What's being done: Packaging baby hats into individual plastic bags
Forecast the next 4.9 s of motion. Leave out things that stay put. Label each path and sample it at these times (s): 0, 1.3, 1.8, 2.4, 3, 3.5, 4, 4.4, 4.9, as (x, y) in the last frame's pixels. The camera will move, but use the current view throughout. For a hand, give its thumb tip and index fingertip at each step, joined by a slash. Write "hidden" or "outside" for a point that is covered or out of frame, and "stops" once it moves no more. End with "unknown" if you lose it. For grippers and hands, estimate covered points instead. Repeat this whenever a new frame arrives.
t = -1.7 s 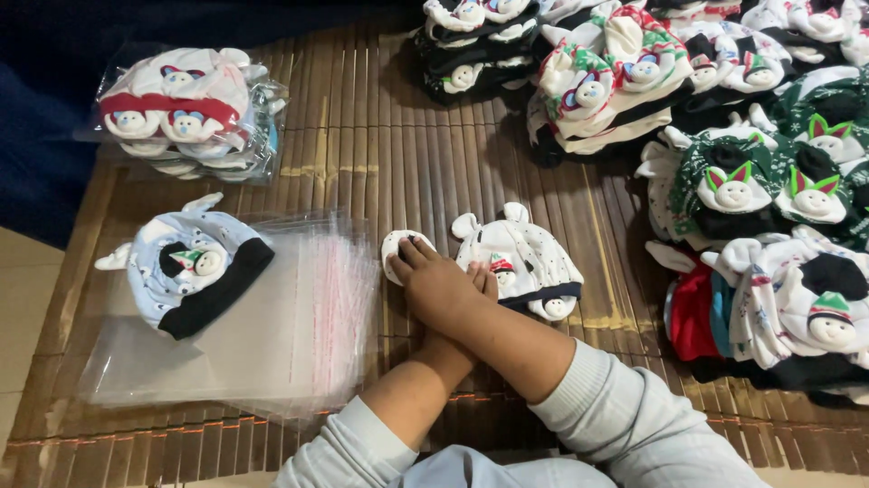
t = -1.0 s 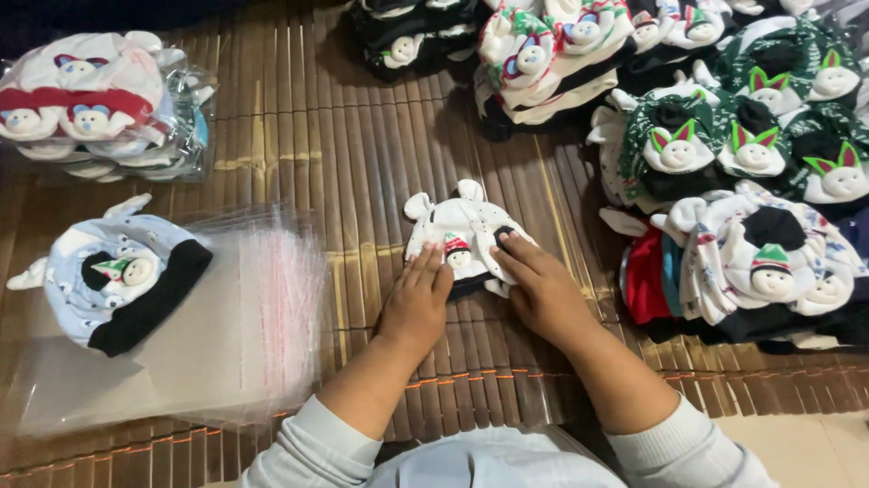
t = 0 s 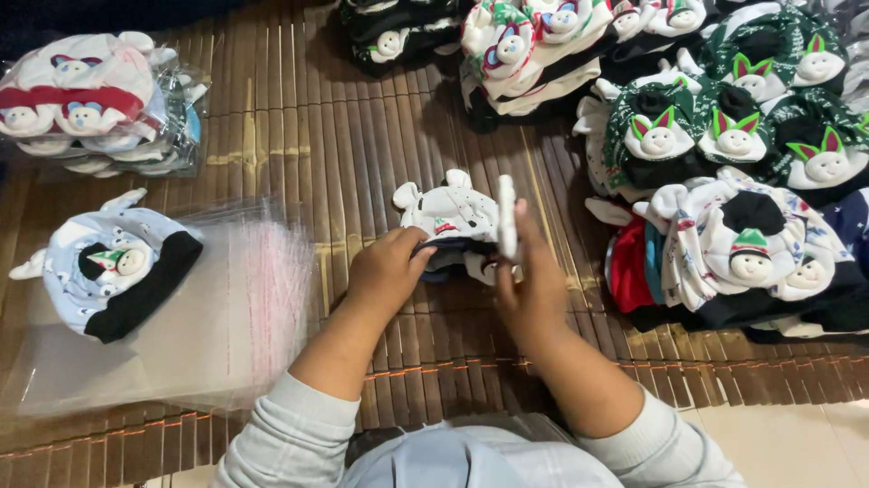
white baby bootie with face: (506, 217) (429, 283) (433, 280) (433, 280) (425, 275) (426, 285) (426, 287) (420, 288) (414, 289)
white baby bootie with face: (482, 268) (482, 268) (482, 268) (482, 268) (482, 268) (482, 268) (475, 284) (462, 278) (462, 278)
left hand: (428, 255)/(425, 241) (409, 267)/(416, 249) (413, 269)/(410, 266) (413, 272)/(395, 245) (402, 256)/(399, 243) (409, 271)/(415, 257) (413, 278)/(411, 280) (437, 254)/(429, 218) (418, 240)/(427, 206)
right hand: (506, 252)/(513, 210) (441, 299)/(430, 271) (508, 273)/(506, 255) (498, 270)/(499, 261) (499, 269)/(500, 262) (501, 267)/(484, 251) (505, 279)/(507, 271) (464, 255)/(454, 228) (430, 291)/(423, 281)

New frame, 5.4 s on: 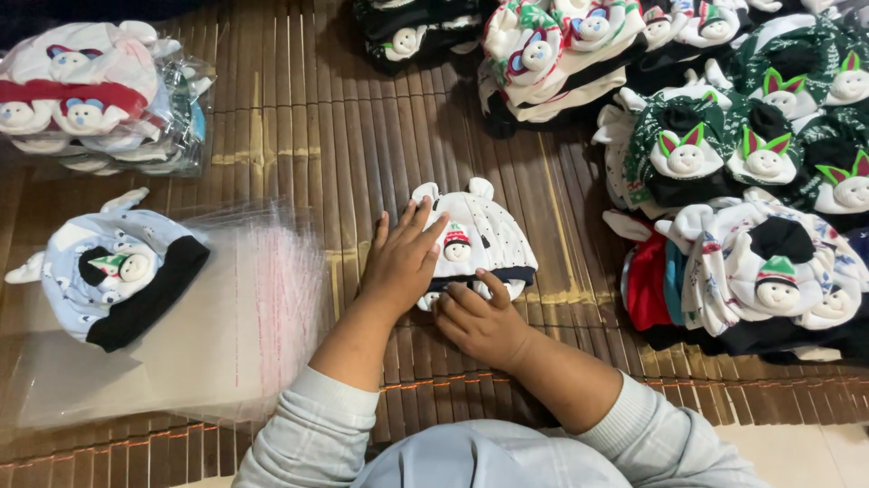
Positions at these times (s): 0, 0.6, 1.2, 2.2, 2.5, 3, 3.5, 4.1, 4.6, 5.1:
white baby bootie with face: (512, 289) (508, 286) (505, 284) (490, 287) stops
clear plastic bag: hidden hidden hidden hidden hidden hidden (178, 317) (188, 320) (258, 302) (370, 302)
left hand: (435, 248)/(448, 215) (441, 245)/(449, 211) (498, 252)/(509, 218) (456, 250)/(442, 206) (357, 269)/(330, 224) (232, 326)/(209, 324) (222, 321)/(214, 318) (211, 296)/(199, 267) (212, 298)/(193, 270) (225, 300)/(195, 268)
right hand: (439, 309)/(439, 314) (470, 303)/(470, 287) (506, 292)/(505, 281) (460, 260)/(457, 222) (460, 262)/(458, 223) (424, 257)/(425, 230) (268, 320)/(254, 287) (249, 277)/(247, 291) (374, 250)/(357, 264) (464, 268)/(439, 276)

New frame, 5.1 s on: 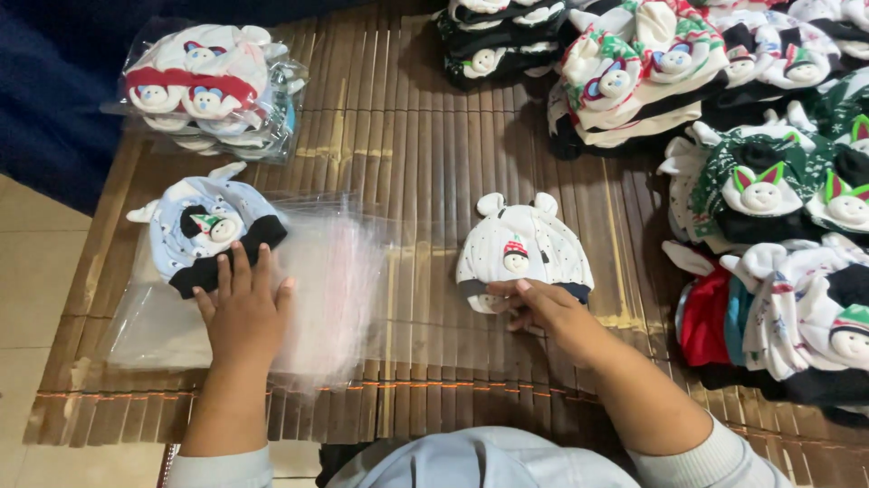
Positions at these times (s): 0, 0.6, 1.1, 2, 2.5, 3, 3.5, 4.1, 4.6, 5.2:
white speckled baby hat with ears: (523, 252) (522, 256) (559, 267) (562, 265) (559, 250) (562, 255) (561, 256) (559, 257) (559, 253) (565, 248)
white baby bootie with face: (486, 301) (486, 301) (555, 325) (572, 322) hidden hidden hidden hidden hidden hidden
white baby bootie with face: (543, 302) (543, 302) (618, 307) hidden hidden hidden hidden hidden hidden hidden
clear plastic bag: (424, 301) (440, 306) (430, 287) (450, 270) (447, 258) (448, 264) (444, 271) (437, 262) (426, 249) (418, 241)
left hand: (288, 283)/(265, 250) (447, 305)/(415, 261) (450, 309)/(442, 258) (536, 324)/(549, 285) (529, 324)/(529, 288) (517, 326)/(523, 280) (504, 367)/(488, 309) (462, 321)/(467, 307) (448, 328)/(455, 289) (454, 297)/(467, 276)
right hand: (520, 279)/(493, 284) (556, 275)/(587, 272) (603, 270)/(617, 245) (588, 273)/(624, 230) (552, 288)/(547, 269) (538, 328)/(538, 280) (543, 311)/(533, 286) (544, 313)/(532, 283) (534, 307)/(530, 291) (573, 301)/(554, 283)

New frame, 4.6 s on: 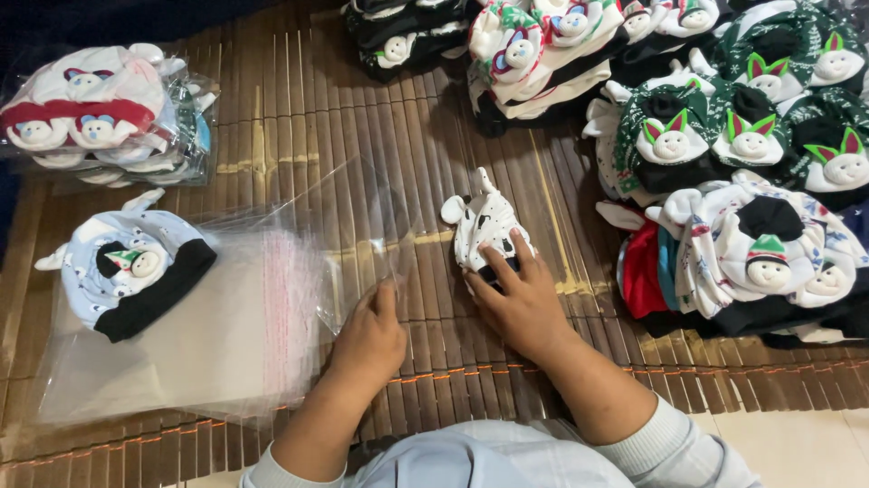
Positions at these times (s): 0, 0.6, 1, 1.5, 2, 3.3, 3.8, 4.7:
white speckled baby hat with ears: (489, 232) (493, 224) (513, 226) (490, 282) (502, 255) (465, 231) (449, 227) (451, 209)
clear plastic bag: (358, 247) (347, 240) (364, 213) (384, 186) (384, 189) (444, 214) (437, 218) (458, 233)
left hand: (392, 321)/(393, 282) (394, 290)/(401, 267) (421, 267)/(433, 222) (437, 248)/(459, 205) (433, 259)/(443, 196) (524, 291)/(531, 251) (498, 288)/(509, 249) (511, 293)/(502, 246)
right hand: (469, 288)/(463, 272) (503, 276)/(482, 261) (545, 274)/(516, 248) (547, 320)/(510, 306) (540, 298)/(512, 271) (493, 296)/(498, 266) (482, 267)/(472, 241) (456, 272)/(452, 234)

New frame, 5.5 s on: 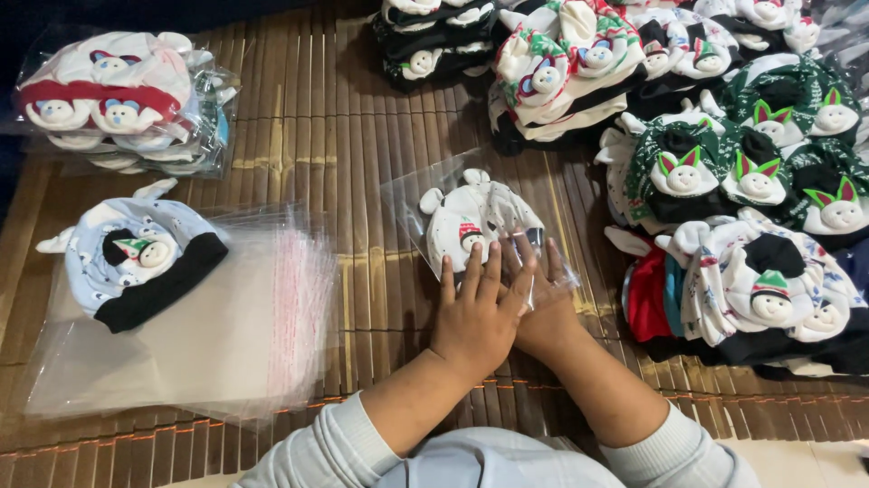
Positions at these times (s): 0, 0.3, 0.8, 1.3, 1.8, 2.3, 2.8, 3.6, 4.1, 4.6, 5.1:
white speckled baby hat with ears: (479, 226) (471, 226) (462, 222) (452, 211) (449, 207) (444, 203) (444, 203) (469, 228) (459, 223) (456, 225) (460, 234)
white baby bootie with face: hidden hidden hidden (434, 263) (431, 260) (435, 254) (432, 252) (439, 280) (442, 278) (435, 281) (434, 281)
white baby bootie with face: hidden hidden hidden hidden hidden (487, 232) (484, 228) (494, 281) (483, 281) (485, 282) (483, 289)
clear plastic bag: (479, 241) (475, 244) (467, 240) (462, 239) (459, 237) (459, 240) (456, 238) (469, 275) (457, 272) (455, 276) (464, 281)
left hand: (527, 302)/(534, 257) (520, 306)/(536, 264) (519, 304)/(533, 267) (522, 306)/(537, 270) (522, 309)/(537, 273) (467, 300)/(458, 253) (401, 265)/(374, 233) (411, 244)/(406, 205) (452, 233)/(445, 186) (450, 232)/(442, 188) (451, 269)/(440, 226)
right hand: (492, 307)/(476, 264) (482, 301)/(459, 264) (468, 288)/(448, 252) (441, 274)/(432, 238) (438, 284)/(424, 250) (521, 352)/(511, 338) (536, 225)/(535, 232) (532, 253)/(539, 251) (460, 232)/(466, 192) (457, 230)/(465, 191) (486, 281)/(489, 233)

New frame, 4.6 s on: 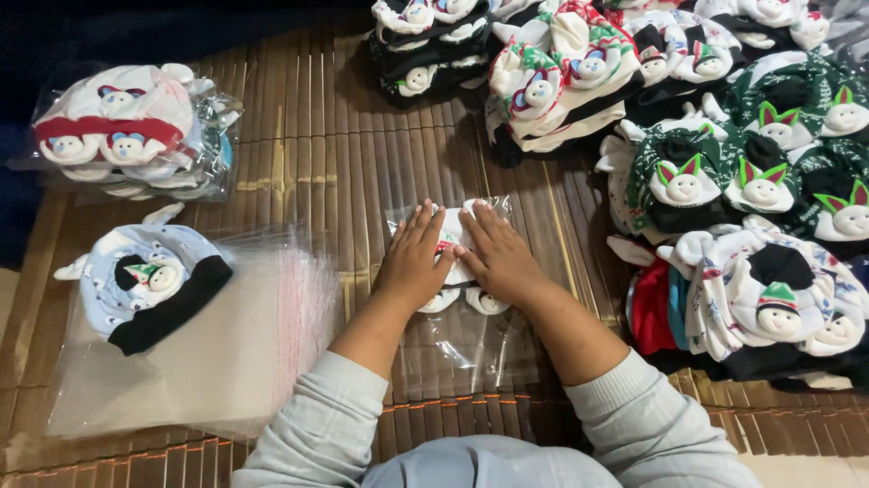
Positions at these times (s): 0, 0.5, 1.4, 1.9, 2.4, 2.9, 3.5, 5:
left hand: (450, 251)/(442, 207) (451, 288)/(439, 246) (401, 309)/(382, 275) (396, 313)/(389, 293) (395, 312)/(390, 297) (388, 311)/(385, 297) (394, 321)/(395, 316) (403, 322)/(397, 312)
right hand: (457, 249)/(465, 210) (487, 300)/(489, 251) (542, 297)/(552, 275) (537, 317)/(536, 303) (533, 310)/(535, 302) (535, 309)/(536, 308) (535, 312)/(535, 313) (531, 322)/(532, 321)

